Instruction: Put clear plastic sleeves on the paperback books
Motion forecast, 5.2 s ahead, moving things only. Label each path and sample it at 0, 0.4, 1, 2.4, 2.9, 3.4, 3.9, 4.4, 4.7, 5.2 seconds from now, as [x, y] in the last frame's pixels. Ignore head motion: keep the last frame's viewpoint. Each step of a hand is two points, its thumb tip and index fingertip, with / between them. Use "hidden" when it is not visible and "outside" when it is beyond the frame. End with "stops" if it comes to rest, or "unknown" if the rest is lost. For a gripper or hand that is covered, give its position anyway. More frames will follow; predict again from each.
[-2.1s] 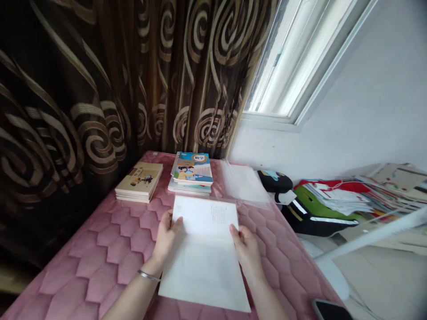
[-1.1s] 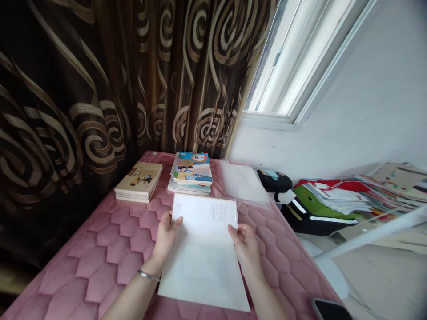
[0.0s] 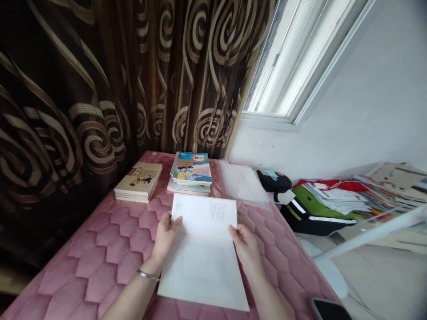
clear plastic book sleeve: [204, 207] [204, 207] [205, 208] [205, 208] [201, 211] [200, 215] stops
left hand: [182, 216]/[178, 214] [182, 216]/[178, 216] [182, 216]/[178, 217] [180, 214]/[178, 220] [179, 215]/[177, 214] [178, 220]/[178, 215] [200, 232]/[202, 219] [201, 219]/[199, 207] [200, 219]/[199, 208] [198, 218]/[195, 204]
right hand: [228, 226]/[229, 232] [228, 226]/[228, 232] [229, 226]/[228, 229] [228, 222]/[226, 223] [225, 223]/[229, 216] [224, 224]/[221, 221] [224, 224]/[219, 222] [225, 225]/[219, 222] [209, 218]/[208, 211] [201, 215]/[208, 207]

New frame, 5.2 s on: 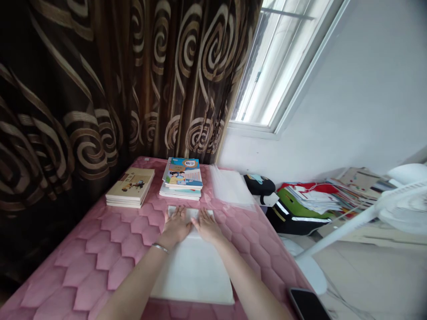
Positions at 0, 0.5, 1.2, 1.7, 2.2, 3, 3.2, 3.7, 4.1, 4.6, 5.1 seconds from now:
left hand: [190, 221]/[187, 208] [194, 220]/[194, 208] [179, 218]/[175, 206] [183, 220]/[187, 211] [192, 218]/[192, 210] [180, 218]/[179, 207] [178, 218]/[179, 207] [193, 216]/[191, 206] [185, 215]/[184, 205] [173, 228]/[173, 219] [173, 228]/[173, 219]
right hand: [193, 218]/[199, 211] [199, 220]/[204, 211] [198, 219]/[204, 211] [180, 216]/[185, 209] [199, 218]/[204, 210] [193, 217]/[196, 208] [181, 216]/[184, 209] [201, 218]/[204, 210] stops

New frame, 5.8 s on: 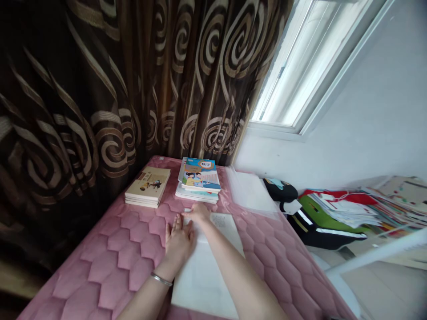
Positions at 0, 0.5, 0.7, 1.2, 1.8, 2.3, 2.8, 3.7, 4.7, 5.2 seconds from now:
left hand: [191, 232]/[191, 222] [191, 231]/[190, 223] [191, 232]/[191, 221] [191, 231]/[191, 222] [231, 239]/[231, 229] unknown
right hand: [184, 213]/[191, 213] [184, 223]/[190, 215] [184, 213]/[191, 213] [219, 224]/[223, 228] [231, 227]/[235, 230] [230, 214]/[234, 218] [231, 218]/[236, 220] [232, 216]/[233, 217] [199, 218]/[202, 211] [224, 220]/[226, 217]

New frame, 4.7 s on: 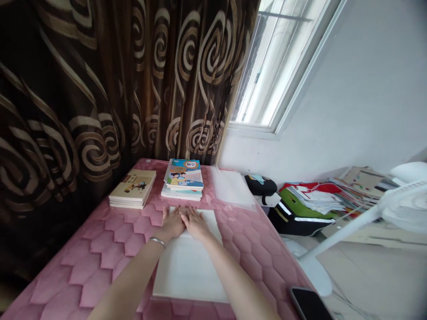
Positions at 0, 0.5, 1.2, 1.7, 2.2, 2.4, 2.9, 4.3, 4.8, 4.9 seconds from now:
beige illustrated paperback book: [192, 250] [191, 249] [192, 248] [192, 245] [191, 243] [189, 240] [194, 240] [202, 240] stops
clear plastic book sleeve: [191, 220] [189, 220] [192, 221] [193, 213] [169, 225] [163, 231] [168, 227] [192, 229] [202, 233] [203, 234]
left hand: [186, 221]/[188, 208] [176, 218]/[174, 205] [179, 217]/[181, 206] [180, 209]/[180, 202] [164, 233]/[163, 232] [156, 240]/[159, 236] [164, 217]/[172, 223] [193, 225]/[189, 211] [204, 231]/[196, 215] [209, 234]/[199, 217]
right hand: [182, 215]/[186, 209] [205, 215]/[208, 212] [224, 275]/[223, 268] [221, 275]/[218, 264] [221, 215]/[216, 213] [208, 209]/[205, 209] [176, 229]/[178, 216] [180, 230]/[179, 212] [209, 216]/[192, 216] [213, 215]/[199, 216]

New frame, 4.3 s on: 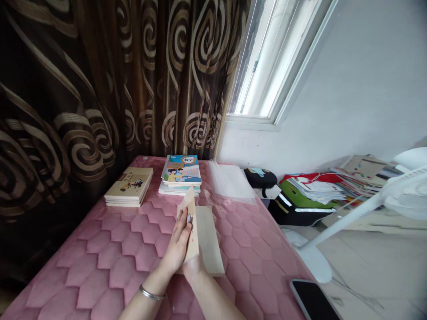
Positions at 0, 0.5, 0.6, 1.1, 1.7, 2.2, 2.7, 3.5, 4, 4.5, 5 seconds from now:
clear plastic book sleeve: [189, 227] [200, 230] [201, 231] [201, 237] [200, 237] [199, 237] [199, 233] [196, 235] stops
left hand: [190, 223]/[186, 208] [201, 229]/[194, 211] [207, 231]/[197, 214] [210, 238]/[203, 221] [181, 232]/[183, 220] [179, 227]/[175, 214] [178, 225]/[176, 216] [173, 228]/[175, 219] [177, 233]/[179, 222] [174, 234]/[183, 222] [176, 235]/[183, 222]
right hand: [176, 228]/[176, 210] [206, 212]/[190, 213] [210, 212]/[197, 213] [214, 220]/[213, 210] [213, 224]/[208, 216] [213, 224]/[212, 216] [214, 219]/[210, 216] [210, 223]/[206, 221] [210, 225]/[211, 215] [210, 225]/[210, 216] [201, 229]/[202, 217]

